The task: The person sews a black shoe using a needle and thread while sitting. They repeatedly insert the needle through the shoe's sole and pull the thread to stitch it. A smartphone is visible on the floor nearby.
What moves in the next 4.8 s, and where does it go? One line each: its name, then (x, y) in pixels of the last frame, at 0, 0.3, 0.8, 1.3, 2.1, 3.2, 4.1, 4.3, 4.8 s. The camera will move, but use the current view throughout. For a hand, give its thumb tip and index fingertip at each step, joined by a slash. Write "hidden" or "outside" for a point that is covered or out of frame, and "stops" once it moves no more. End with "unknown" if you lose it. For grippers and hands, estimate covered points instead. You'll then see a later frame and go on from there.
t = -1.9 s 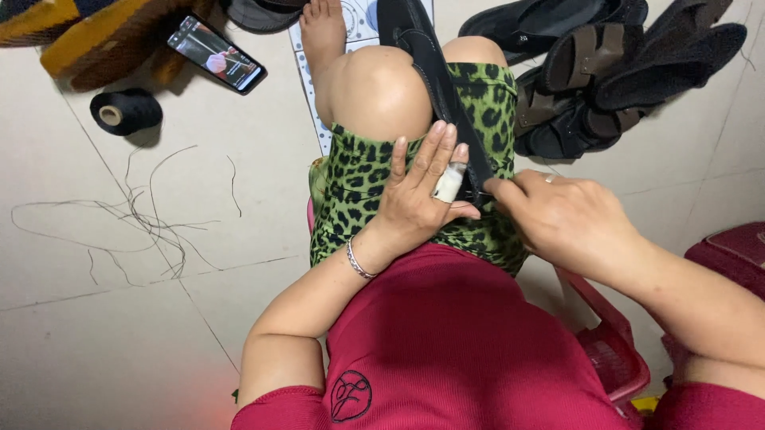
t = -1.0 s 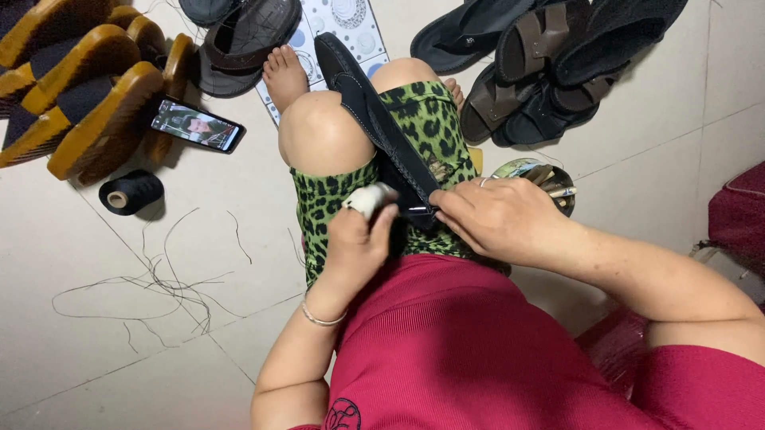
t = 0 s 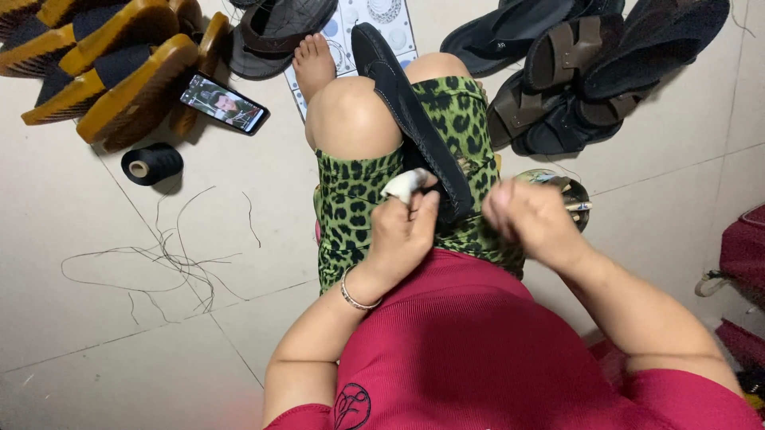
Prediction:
black thong sandal: (414, 119) (414, 119) (414, 119) (414, 119) (414, 119) (393, 112) (400, 116) (398, 112) (381, 112)
sewing awl needle: (627, 162) (675, 136) (758, 91) (515, 225) (522, 159) (455, 196) (545, 177) (506, 187) (499, 185)
black stitching thread: hidden hidden hidden (483, 226) (281, 212) hidden hidden hidden hidden
left hand: (437, 199)/(439, 187) (415, 218)/(411, 205) (404, 258)/(383, 268) (229, 165)/(262, 160) (237, 208)/(234, 216) (450, 214)/(418, 157) (421, 186)/(423, 159) (438, 192)/(430, 150) (420, 207)/(421, 175)
right hand: (496, 190)/(500, 228) (478, 223)/(455, 218) (721, 80)/(723, 69) (486, 223)/(474, 243) (512, 175)/(498, 123) (481, 204)/(475, 189) (558, 192)/(517, 158) (510, 182)/(502, 178) (457, 201)/(454, 186)

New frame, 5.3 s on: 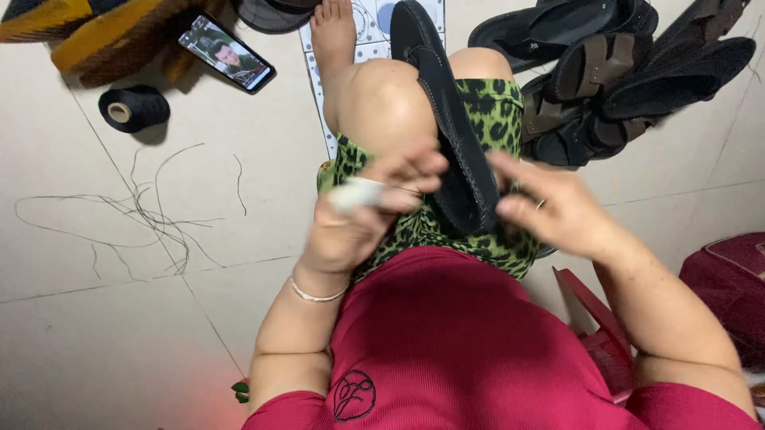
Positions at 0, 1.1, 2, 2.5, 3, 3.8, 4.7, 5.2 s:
black thong sandal: (445, 117) (459, 94) (488, 82) (458, 92) (457, 100) (453, 102) (459, 96) (463, 82)
sewing awl needle: (526, 201) hidden (544, 160) (545, 154) (488, 212) (462, 206) (478, 201) (480, 207)
black stitching thread: (412, 189) (306, 183) (356, 214) (453, 225) (453, 225) (453, 225) (465, 211) (462, 211)
left hand: (362, 217)/(407, 203) (249, 167)/(245, 184) (318, 220)/(294, 231) (466, 232)/(450, 155) (469, 231)/(451, 160) (467, 228)/(450, 162) (468, 257)/(465, 245) (453, 217)/(455, 209)
right hand: (504, 194)/(500, 158) (471, 135)/(483, 71) (509, 140)/(537, 105) (521, 164)/(538, 108) (514, 228)/(483, 207) (479, 212)/(477, 200) (487, 207)/(487, 189) (488, 215)/(486, 199)

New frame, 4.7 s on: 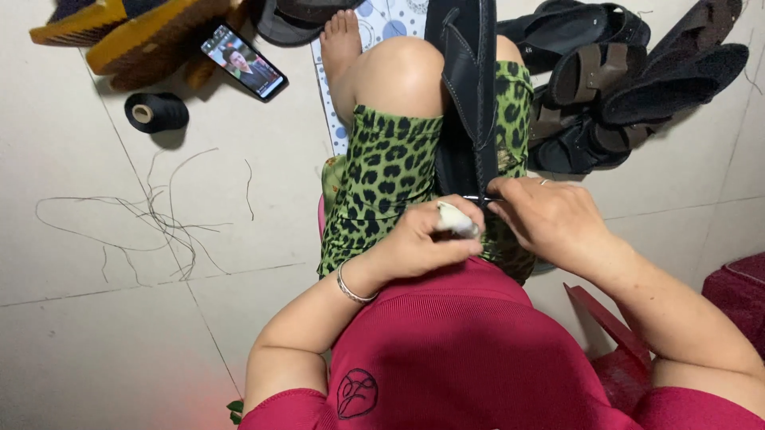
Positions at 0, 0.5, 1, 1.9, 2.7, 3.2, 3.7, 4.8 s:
sewing awl needle: (488, 199) (490, 204) (526, 213) hidden (511, 223) (543, 219) (484, 204) (476, 203)
black stitching thread: (476, 205) (472, 207) (504, 214) hidden (502, 221) (502, 217) (424, 205) (456, 203)
left hand: (479, 248)/(475, 238) (463, 212)/(465, 205) (466, 205)/(468, 172) (459, 206)/(452, 172) (293, 140)/(332, 131) (467, 230)/(454, 226) (371, 176)/(337, 140) (453, 206)/(460, 197)
right hand: (497, 205)/(496, 188) (498, 211)/(496, 196) (556, 235)/(522, 205) (480, 224)/(467, 216) (515, 221)/(503, 234) (509, 212)/(507, 204) (515, 221)/(487, 198) (490, 212)/(488, 190)

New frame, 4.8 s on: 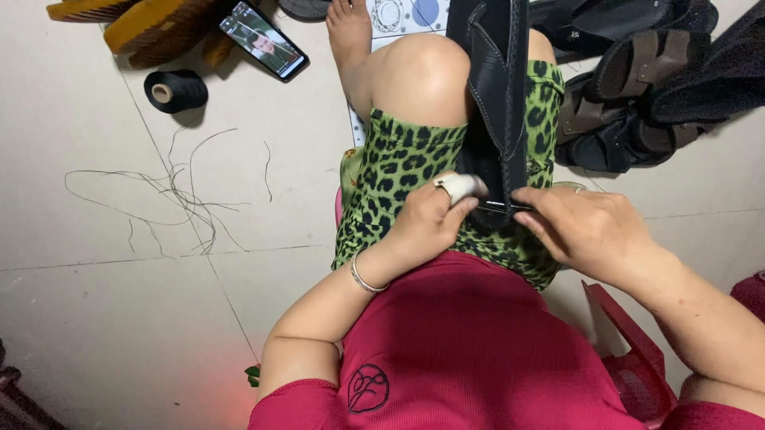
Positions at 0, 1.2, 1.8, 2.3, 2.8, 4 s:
black thong sandal: (496, 102) (488, 94) (476, 75) (466, 79) (467, 82) (486, 83)
sewing awl needle: (507, 207) hidden (531, 219) (473, 201) (477, 203) (503, 194)
left hand: (481, 209)/(490, 200) (419, 197)/(431, 204) (497, 224)/(450, 214) (461, 218)/(425, 223) (472, 212)/(432, 220) (428, 184)/(434, 178)

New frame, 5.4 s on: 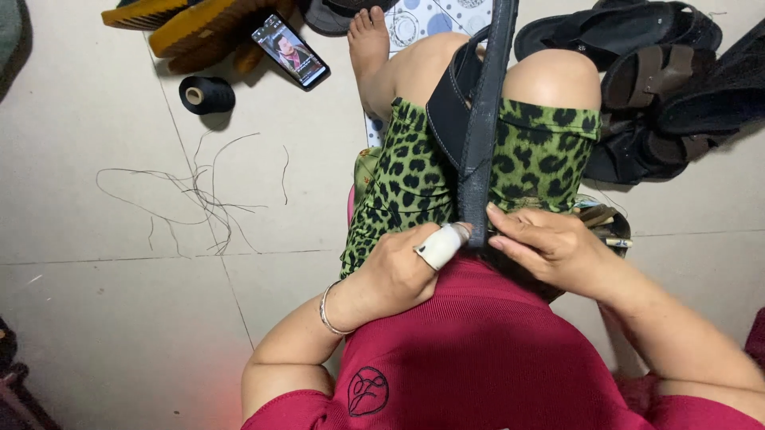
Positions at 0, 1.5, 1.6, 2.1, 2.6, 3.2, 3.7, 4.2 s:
black thong sandal: (478, 119) (465, 120) (463, 121) (470, 121) (478, 105) (477, 107) (481, 107) (484, 106)
sewing awl needle: (497, 233) (510, 228) (501, 226) hidden hidden hidden (598, 224) hidden
black stitching thread: hidden hidden (483, 233) (656, 250) (580, 248) (487, 245) hidden hidden
left hand: (448, 249)/(454, 244) (487, 238)/(448, 165) (486, 237)/(446, 161) (480, 234)/(446, 157) (487, 231)/(455, 164) (487, 246)/(460, 172) (447, 194)/(443, 185) (477, 135)/(458, 156)
right hand: (496, 237)/(484, 212) (512, 235)/(505, 194) (510, 217)/(493, 206) (663, 279)/(668, 246) (524, 216)/(524, 186) (513, 265)/(511, 297) (578, 199)/(588, 175) (515, 142)/(512, 144)

